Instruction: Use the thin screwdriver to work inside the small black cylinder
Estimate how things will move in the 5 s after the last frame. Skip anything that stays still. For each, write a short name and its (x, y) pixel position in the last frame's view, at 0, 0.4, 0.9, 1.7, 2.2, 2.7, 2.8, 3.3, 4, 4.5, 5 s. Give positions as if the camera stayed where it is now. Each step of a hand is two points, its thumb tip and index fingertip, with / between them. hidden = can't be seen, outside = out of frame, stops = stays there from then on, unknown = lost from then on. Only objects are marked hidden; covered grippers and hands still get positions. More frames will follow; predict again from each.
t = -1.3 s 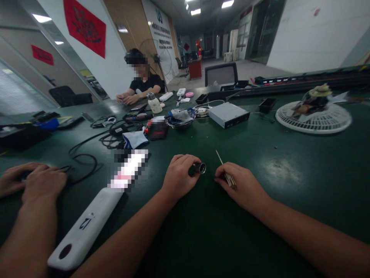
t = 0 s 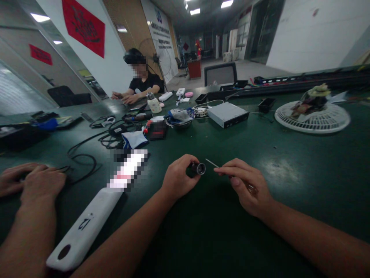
small black cylinder: (196, 169) (196, 169) (198, 172) (200, 173) (202, 174) (193, 163) (192, 163) (200, 172) (205, 179) (198, 174) (199, 174)
thin screwdriver with amber handle: (229, 175) (227, 182) (228, 186) (228, 185) (230, 183) (216, 181) (217, 184) (231, 167) (227, 170) (230, 182) (230, 181)
small round metal insert: (201, 168) (201, 168) (202, 172) (204, 174) (210, 190) (211, 183) (211, 181) (212, 175) (210, 180) (204, 175) (205, 175)
left hand: (198, 172)/(199, 165) (197, 172)/(198, 166) (198, 173)/(200, 168) (199, 175)/(203, 171) (199, 172)/(205, 171) (190, 166)/(195, 161) (190, 166)/(195, 160) (199, 174)/(205, 170) (207, 182)/(211, 175) (199, 175)/(203, 170) (201, 175)/(204, 171)
right hand: (228, 179)/(214, 173) (221, 181)/(213, 184) (219, 185)/(212, 190) (220, 182)/(216, 190) (220, 177)/(220, 190) (212, 194)/(212, 192) (213, 195)/(211, 194) (218, 178)/(226, 177) (214, 176)/(215, 173) (224, 180)/(214, 185) (221, 179)/(215, 184)

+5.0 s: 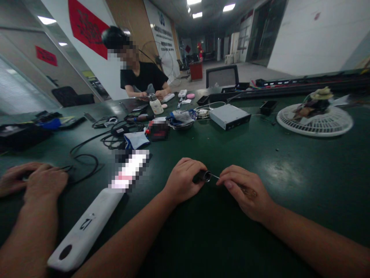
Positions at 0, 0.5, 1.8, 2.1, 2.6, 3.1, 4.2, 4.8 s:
small black cylinder: (202, 176) (203, 178) (200, 171) (200, 171) (208, 178) (207, 179) (197, 167) (199, 170)
thin screwdriver with amber handle: (234, 184) (231, 188) (228, 178) (228, 180) (237, 175) (229, 175) (230, 178) (228, 178)
small round metal insert: (207, 177) (209, 180) (216, 178) (215, 181) (214, 178) hidden (212, 185) (214, 179)
left hand: (203, 177)/(206, 173) (202, 178)/(207, 176) (197, 173)/(205, 168) (198, 173)/(205, 169) (207, 182)/(213, 176) (206, 182)/(212, 175) (195, 170)/(200, 165) (198, 174)/(203, 168)
right hand: (224, 182)/(218, 187) (221, 185)/(217, 193) (218, 186)/(222, 186) (218, 186)/(221, 188) (221, 180)/(231, 182) (220, 177)/(216, 175) (217, 186)/(215, 186) (219, 185)/(221, 186)

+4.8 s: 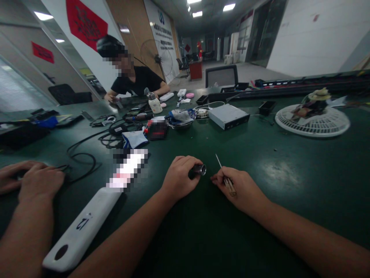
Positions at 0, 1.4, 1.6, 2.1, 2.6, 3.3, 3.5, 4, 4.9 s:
small black cylinder: (198, 170) (207, 183) (209, 184) (197, 170) (200, 175) (197, 170) (195, 167) (197, 168) (207, 182)
thin screwdriver with amber handle: (226, 178) (233, 172) (231, 172) (229, 184) (228, 188) (230, 179) (230, 173) (225, 178) (231, 173)
small round metal insert: (212, 178) (212, 182) (209, 179) (201, 171) (204, 176) (214, 183) (214, 182) (212, 178) (213, 181)
left hand: (196, 173)/(202, 167) (210, 186)/(214, 178) (209, 185)/(215, 180) (196, 174)/(200, 167) (199, 177)/(204, 172) (195, 170)/(202, 167) (192, 169)/(199, 164) (193, 171)/(201, 165) (209, 185)/(215, 178)
right hand: (218, 185)/(219, 185) (218, 181)/(229, 181) (216, 182)/(226, 178) (228, 187)/(213, 186) (219, 186)/(210, 191) (222, 175)/(217, 181) (216, 180)/(217, 178) (220, 182)/(217, 184) (219, 181)/(226, 182)

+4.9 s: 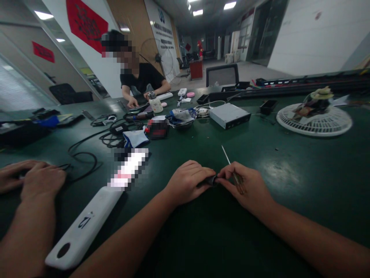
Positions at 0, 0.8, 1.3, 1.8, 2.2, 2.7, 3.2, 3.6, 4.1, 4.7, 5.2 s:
small black cylinder: (209, 181) (200, 172) (202, 174) (203, 174) (201, 170) (197, 166) (197, 166) (201, 171) (206, 177) (212, 173) hidden
thin screwdriver with amber handle: (233, 172) (232, 185) (231, 186) (233, 181) (236, 174) (218, 181) (224, 178) (228, 171) (232, 170) (233, 168) (232, 164)
small round metal insert: (214, 180) (205, 173) (207, 176) (209, 176) (209, 183) (208, 184) (213, 182) (217, 177) (212, 172) hidden hidden
left hand: (210, 184)/(216, 177) (200, 175)/(204, 169) (202, 176)/(208, 172) (203, 177)/(209, 171) (198, 170)/(205, 166) (194, 169)/(202, 164) (195, 169)/(202, 164) (199, 174)/(206, 168) (204, 179)/(210, 171) (210, 181)/(215, 172) (226, 182)/(222, 174)
right hand: (220, 180)/(228, 181) (227, 187)/(217, 189) (223, 181)/(216, 188) (226, 175)/(216, 182) (228, 172)/(221, 176) (215, 193)/(210, 189) (218, 188)/(217, 185) (221, 183)/(219, 177) (219, 176)/(224, 177) (221, 175)/(224, 176) unknown

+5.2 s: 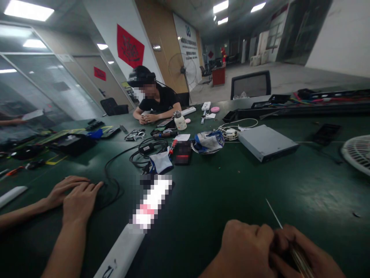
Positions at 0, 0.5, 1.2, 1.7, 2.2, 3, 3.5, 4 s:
small black cylinder: hidden hidden (262, 249) (258, 248) (259, 251) (257, 251) (258, 247) (243, 229)
thin screwdriver with amber handle: (291, 245) (290, 240) (294, 249) (290, 247) (284, 246) (284, 246) (286, 244) (311, 277)
left hand: (276, 261)/(269, 244) (275, 254)/(269, 246) (259, 254)/(275, 248) (260, 255)/(273, 248) (256, 248)/(267, 249) (257, 250)/(266, 250) (258, 251)/(265, 249) (243, 228)/(246, 226)

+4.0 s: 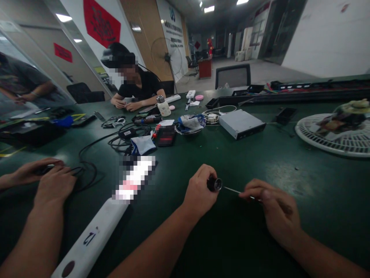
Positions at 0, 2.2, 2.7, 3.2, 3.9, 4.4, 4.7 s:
small black cylinder: (214, 185) (336, 241) (294, 220) (263, 205) (227, 191) (228, 194) (226, 191)
thin screwdriver with amber handle: (255, 198) hidden (246, 189) (250, 188) (257, 188) (251, 185) (245, 184)
left hand: (215, 184)/(216, 181) (192, 167)/(193, 179) unknown

